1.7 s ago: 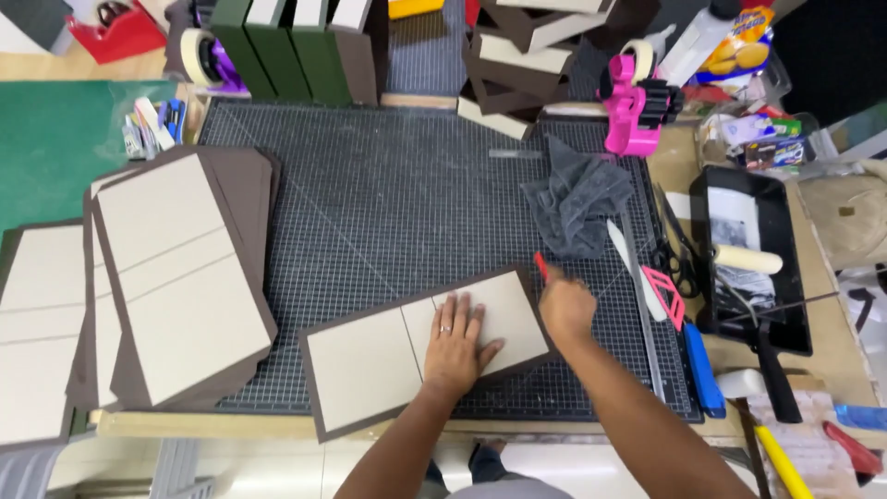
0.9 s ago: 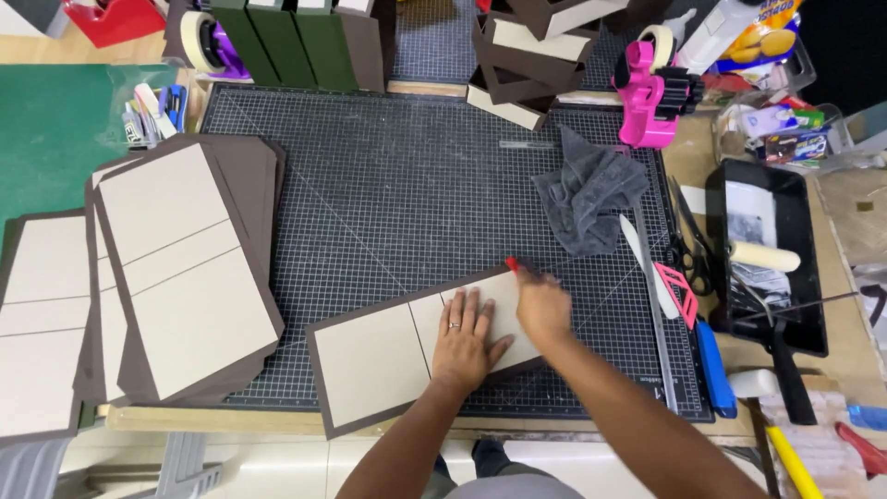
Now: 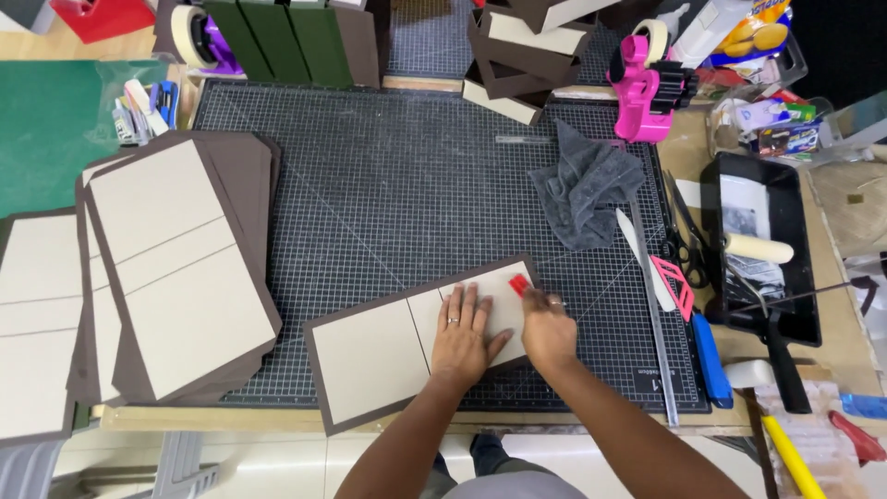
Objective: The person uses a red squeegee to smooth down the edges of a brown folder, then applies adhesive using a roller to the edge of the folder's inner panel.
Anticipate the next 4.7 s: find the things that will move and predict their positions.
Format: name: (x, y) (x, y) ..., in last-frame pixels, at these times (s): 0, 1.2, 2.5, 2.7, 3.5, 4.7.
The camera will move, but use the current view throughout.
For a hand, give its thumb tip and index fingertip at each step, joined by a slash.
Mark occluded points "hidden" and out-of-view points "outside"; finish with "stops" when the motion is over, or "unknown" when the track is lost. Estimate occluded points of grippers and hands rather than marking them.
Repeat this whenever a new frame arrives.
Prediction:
red squeegee: (523, 287) (552, 316) (531, 297) (566, 299) (538, 285) (530, 265)
right hand: (525, 311)/(524, 297) (562, 339)/(563, 325) (546, 311)/(535, 295) (574, 306)/(568, 288) (548, 290)/(539, 280) (537, 270)/(535, 260)

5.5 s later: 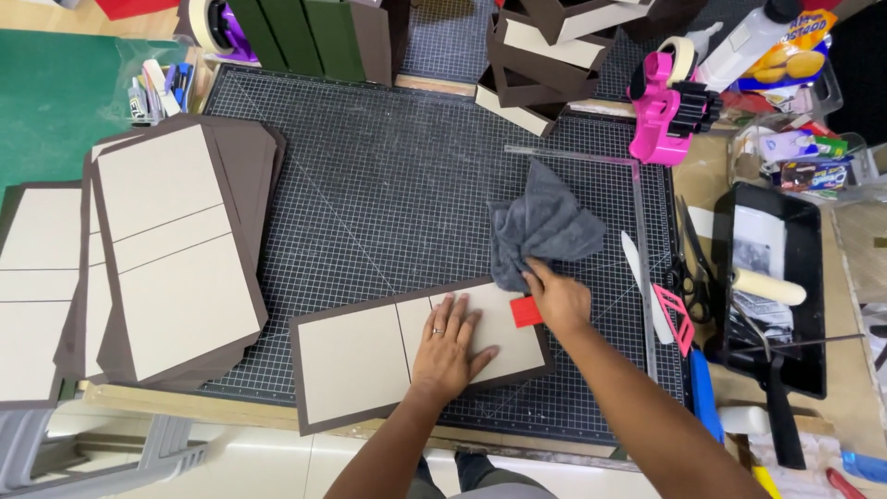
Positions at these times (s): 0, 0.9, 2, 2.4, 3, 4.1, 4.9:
red squeegee: (528, 312) (543, 439) (518, 249) (541, 363) (589, 334) (551, 291) (494, 322)
brown folder with cream panels: (419, 353) (413, 354) (419, 352) (420, 352) (409, 394) (405, 459) outside
gray cloth: (542, 227) (560, 334) (568, 199) (565, 209) stops
left hand: (499, 352)/(478, 312) (495, 349)/(476, 306) (497, 351)/(476, 312) (499, 350)/(478, 308) (500, 478)/(500, 393) (344, 407)/(354, 368) (429, 421)/(443, 388)
right hand: (527, 278)/(528, 265) (542, 396)/(546, 392) (527, 257)/(521, 242) (566, 364)/(539, 356) (591, 337)/(596, 320) (583, 306)/(578, 286) (560, 285)/(512, 326)

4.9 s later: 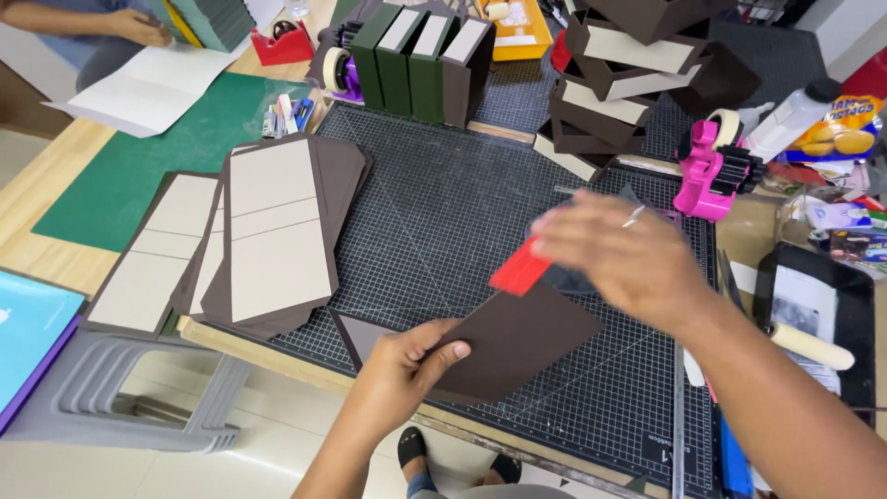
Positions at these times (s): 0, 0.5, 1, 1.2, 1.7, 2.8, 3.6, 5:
red squeegee: (524, 266) (590, 319) (454, 292) (454, 292) (438, 275) (626, 300) stops
brown folder with cream panels: (492, 349) (382, 297) (275, 260) (193, 244) (133, 252) (153, 237) stops
brown folder with cream panels: (277, 226) (277, 226) (277, 226) (277, 226) (277, 226) (315, 227) (420, 190) (498, 271)
left hand: (463, 348)/(477, 331) (318, 317)/(324, 299) (245, 292)/(246, 252) (172, 269)/(178, 247) (124, 231)/(125, 224) (268, 209)/(261, 208) (387, 185)/(383, 184) (454, 217)/(448, 210)
right hand: (576, 236)/(536, 256) (573, 327)/(582, 293) (360, 302)/(367, 268) (289, 289)/(305, 254) (462, 280)/(480, 259) (551, 307)/(559, 286) (598, 286)/(601, 272) (541, 300)/(557, 274)

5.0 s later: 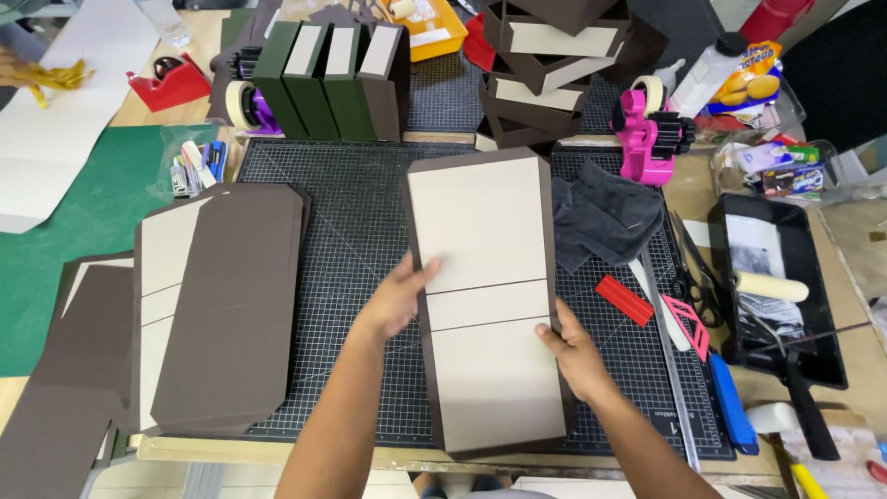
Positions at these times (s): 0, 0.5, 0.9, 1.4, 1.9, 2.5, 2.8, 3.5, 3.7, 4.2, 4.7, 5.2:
red squeegee: (624, 299) (624, 299) (624, 299) (621, 300) (625, 295) (569, 205) (551, 230) (490, 319) (449, 392) (460, 377) (425, 404) (605, 358)
brown folder with cream panels: (488, 304) (490, 317) (496, 320) (487, 339) (486, 335) (486, 332) (484, 341) (465, 356) (456, 368) (444, 376) (450, 345) (451, 341)
left hand: (432, 264)/(419, 252) (446, 324)/(445, 310) (510, 316)/(480, 302) (499, 327)/(498, 310) (522, 285)/(518, 280) (528, 293)/(521, 285) (524, 325)/(509, 309) (465, 404)/(461, 397) (449, 420)/(452, 420) outside/(419, 418) (413, 458)/(416, 432) (410, 431)/(413, 404)
right hand: (539, 322)/(546, 289) (524, 373)/(552, 326) (484, 408)/(530, 339) (615, 320)/(628, 300) (630, 307)/(629, 285) (579, 220)/(576, 185) (556, 245)/(555, 210) (500, 337)/(498, 293) (463, 411)/(455, 362) (475, 394)/(467, 348) (445, 433)/(435, 363) (602, 368)/(617, 339)

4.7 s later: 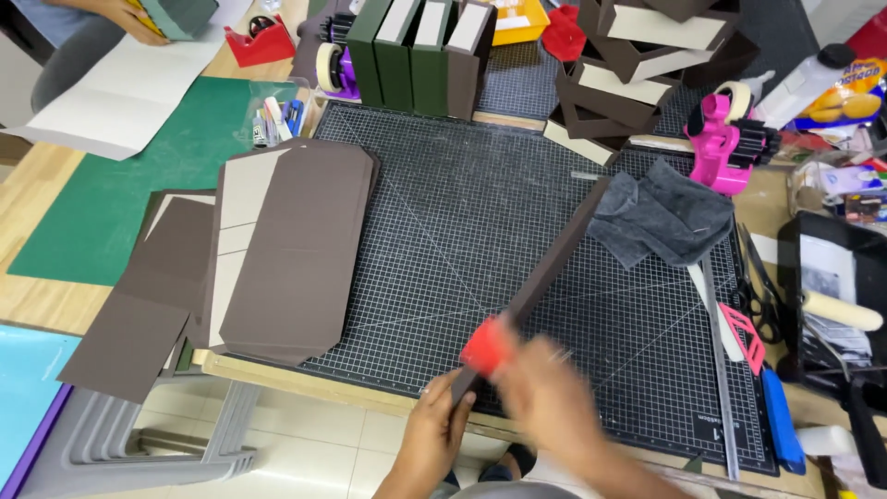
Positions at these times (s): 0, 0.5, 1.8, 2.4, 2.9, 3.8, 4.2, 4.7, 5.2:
red squeegee: (489, 348) (654, 349) (662, 346) (694, 329) (739, 239) (609, 306) (516, 350) (502, 353) (696, 372)
brown folder with cream panels: (538, 284) (539, 278) (621, 297) (603, 306) (604, 309) (572, 326) (564, 330) (565, 335) (577, 318)
left hand: (469, 398)/(473, 376) (471, 371)/(475, 348) (548, 350)/(556, 331) (635, 307)/(625, 299) (634, 313)/(624, 304) (537, 373)/(532, 371) (491, 382)/(493, 388) (467, 417)/(478, 390) (478, 405)/(488, 370)
right hand: (502, 380)/(502, 313) (649, 359)/(670, 333) (662, 323)/(683, 300) (698, 343)/(703, 332) (747, 257)/(755, 228) (608, 324)/(623, 285) (520, 375)/(530, 332) (506, 380)/(519, 339) (686, 378)/(726, 363)

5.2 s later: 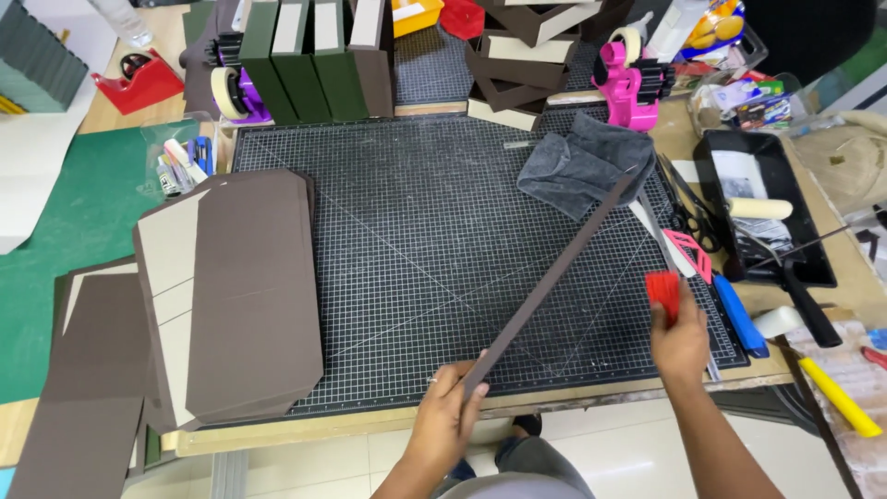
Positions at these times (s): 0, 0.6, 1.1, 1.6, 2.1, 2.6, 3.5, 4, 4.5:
red squeegee: (664, 295) (672, 316) stops
brown folder with cream panels: (553, 277) (508, 253) (566, 249) (580, 248) (568, 240) (595, 242) (610, 235) stops
glue roller with black handle: (779, 258) (779, 258) (779, 258) (779, 258) (779, 258) (790, 259) (756, 199) (819, 247) (807, 241)
left hand: (484, 388)/(483, 352) (539, 389)/(526, 344) (563, 240)/(578, 213) (594, 217)/(578, 216) (567, 168)/(551, 172) (632, 236)/(616, 226) (641, 234)/(616, 234) (637, 235)/(615, 234) (637, 242)/(615, 241)
right hand: (657, 303)/(686, 280) (501, 307)/(542, 254) (644, 299)/(629, 269) (593, 280)/(616, 227) (620, 305)/(647, 259) (787, 301)/(836, 265) (775, 214)/(776, 200) (856, 266)/(849, 254) (843, 254)/(831, 245)

